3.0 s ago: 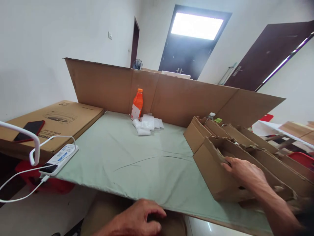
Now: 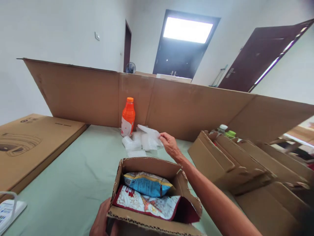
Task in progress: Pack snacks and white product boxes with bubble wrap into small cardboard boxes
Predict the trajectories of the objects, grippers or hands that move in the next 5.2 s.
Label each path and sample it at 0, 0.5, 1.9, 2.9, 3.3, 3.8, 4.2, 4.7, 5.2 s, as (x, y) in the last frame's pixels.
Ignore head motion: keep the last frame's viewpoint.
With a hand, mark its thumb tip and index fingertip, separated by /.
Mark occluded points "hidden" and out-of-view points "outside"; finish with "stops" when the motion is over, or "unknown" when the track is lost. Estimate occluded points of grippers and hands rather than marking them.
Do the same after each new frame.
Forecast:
small cardboard box with blue and white snack bags: (153, 200) (149, 199) (147, 176) (147, 176) (147, 176) (147, 176) (147, 176) (147, 172) (145, 172)
bubble wrap piece: (150, 132) (199, 182) (189, 183) outside outside outside (208, 231) (145, 165) (143, 170)
left hand: (114, 216)/(116, 197) (114, 218)/(113, 207) (118, 221)/(115, 201) outside/(171, 232) outside/(171, 234) outside/(166, 229) (135, 208)/(136, 188) (118, 188)/(120, 174) (118, 188)/(117, 174)
right hand: (160, 136)/(157, 137) (201, 173)/(192, 169) (181, 196)/(173, 189) outside outside outside (209, 230)/(203, 222) (150, 161)/(149, 162) (145, 169)/(141, 171)

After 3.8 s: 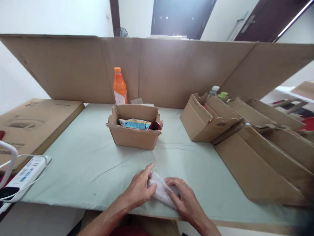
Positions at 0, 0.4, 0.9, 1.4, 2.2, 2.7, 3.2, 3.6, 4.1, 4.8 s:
small cardboard box with blue and white snack bags: (135, 129) (135, 129) (135, 127) (133, 126) (146, 138) (142, 142) (94, 116) (55, 96) (59, 95) (59, 95)
bubble wrap piece: (161, 189) (172, 149) (135, 124) (133, 126) (137, 135) (137, 135) (137, 135) (137, 135) hidden hidden
left hand: (153, 186)/(154, 165) (124, 146)/(122, 131) (113, 139)/(110, 126) (113, 139)/(109, 126) (124, 154)/(112, 138) unknown
right hand: (169, 190)/(166, 186) (175, 152)/(175, 151) (141, 122)/(141, 124) (136, 128)/(134, 130) (161, 145)/(161, 142) (151, 143)/(153, 138) (129, 141)/(128, 132) (130, 142)/(127, 137) (130, 143)/(126, 139) (160, 138)/(159, 131)

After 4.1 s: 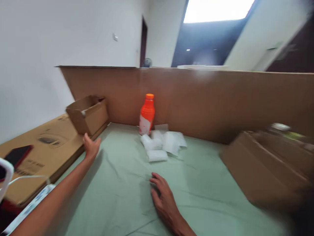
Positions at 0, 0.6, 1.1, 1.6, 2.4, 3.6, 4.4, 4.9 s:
small cardboard box with two red snack bags: (262, 170) (262, 170) (247, 172) (204, 227) (123, 184) (162, 167) (170, 161) (170, 161)
bubble wrap piece: (158, 155) (158, 155) (158, 155) (158, 155) hidden (194, 189) outside outside
left hand: (100, 138)/(88, 134) (168, 235)/(170, 211) outside outside/(159, 228) (105, 203)/(101, 194) (147, 181)/(139, 169) outside/(162, 212) outside
right hand: (153, 189)/(148, 181) (206, 199)/(202, 186) (281, 200)/(281, 202) outside (164, 168)/(158, 157) (193, 197)/(184, 178) outside/(217, 231) outside

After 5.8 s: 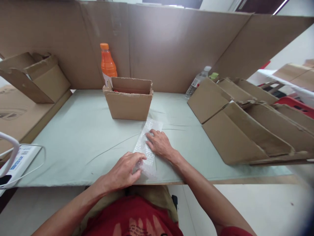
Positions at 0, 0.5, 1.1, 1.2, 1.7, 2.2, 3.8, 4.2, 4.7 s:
small cardboard box with two red snack bags: (129, 100) (129, 100) (129, 100) (129, 100) (129, 100) (129, 100) (129, 100) (133, 97) (133, 122)
bubble wrap piece: (148, 147) (148, 144) (146, 143) (145, 145) (145, 142) (146, 146) (150, 148) (163, 140) (185, 108)
left hand: (137, 170)/(145, 162) (137, 158)/(140, 141) (138, 159)/(142, 148) (139, 165)/(145, 152) (137, 155)/(140, 144) (136, 154)/(142, 143) (133, 135)/(128, 120) (122, 97)/(127, 96) (111, 138)/(120, 135)
right hand: (147, 141)/(147, 136) (154, 149)/(150, 144) (150, 165)/(145, 164) (151, 163)/(148, 166) (150, 165)/(145, 159) (153, 161)/(149, 153) (153, 146)/(151, 147) (168, 139)/(165, 139) (188, 112)/(189, 108)

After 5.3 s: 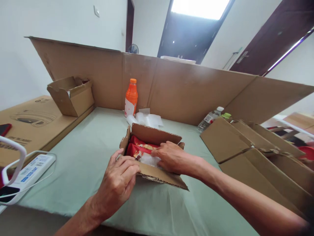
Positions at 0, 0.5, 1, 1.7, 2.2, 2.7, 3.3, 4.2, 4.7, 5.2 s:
small cardboard box with two red snack bags: (152, 156) (155, 156) (151, 153) (150, 149) (50, 113) (51, 115) (53, 117) stops
small cardboard box with red and beige snack bags: (262, 180) (262, 180) (262, 180) (262, 180) (262, 180) (262, 180) (262, 180) (267, 208) (164, 183) (152, 150)
bubble wrap piece: (150, 159) (148, 161) (154, 153) (154, 153) hidden hidden hidden hidden hidden hidden
left hand: (132, 170)/(141, 171) (134, 165)/(142, 162) (129, 165)/(125, 152) (130, 172)/(117, 140) (59, 135)/(24, 125) unknown
right hand: (162, 158)/(158, 160) (159, 160)/(157, 164) (172, 179)/(170, 167) (161, 164)/(161, 159) (132, 153)/(132, 144) (131, 156)/(130, 147) (132, 181)/(131, 177) (269, 216)/(271, 224) (232, 204)/(222, 190) (178, 156)/(169, 148)

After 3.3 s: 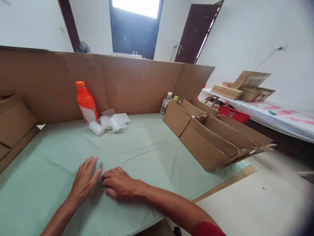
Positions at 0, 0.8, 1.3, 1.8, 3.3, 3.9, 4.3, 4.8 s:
small cardboard box with red and beige snack bags: (209, 144) (200, 157) (129, 178) (117, 149) (99, 134) (94, 136) stops
bubble wrap piece: (96, 128) (96, 128) (96, 128) (96, 128) (141, 137) (130, 189) (133, 187) (131, 180)
left hand: (99, 169)/(98, 160) (126, 217)/(130, 199) (92, 215)/(79, 190) (98, 169)/(95, 160) (85, 155)/(72, 146) (118, 215)/(120, 192) (122, 223)/(125, 196) (123, 208)/(121, 185)
right hand: (105, 189)/(104, 186) (203, 162)/(204, 166) (176, 168)/(170, 160) (140, 146)/(134, 141) (144, 139)/(144, 139) (140, 223)/(131, 233) (142, 209)/(138, 209) (141, 215)/(134, 213)

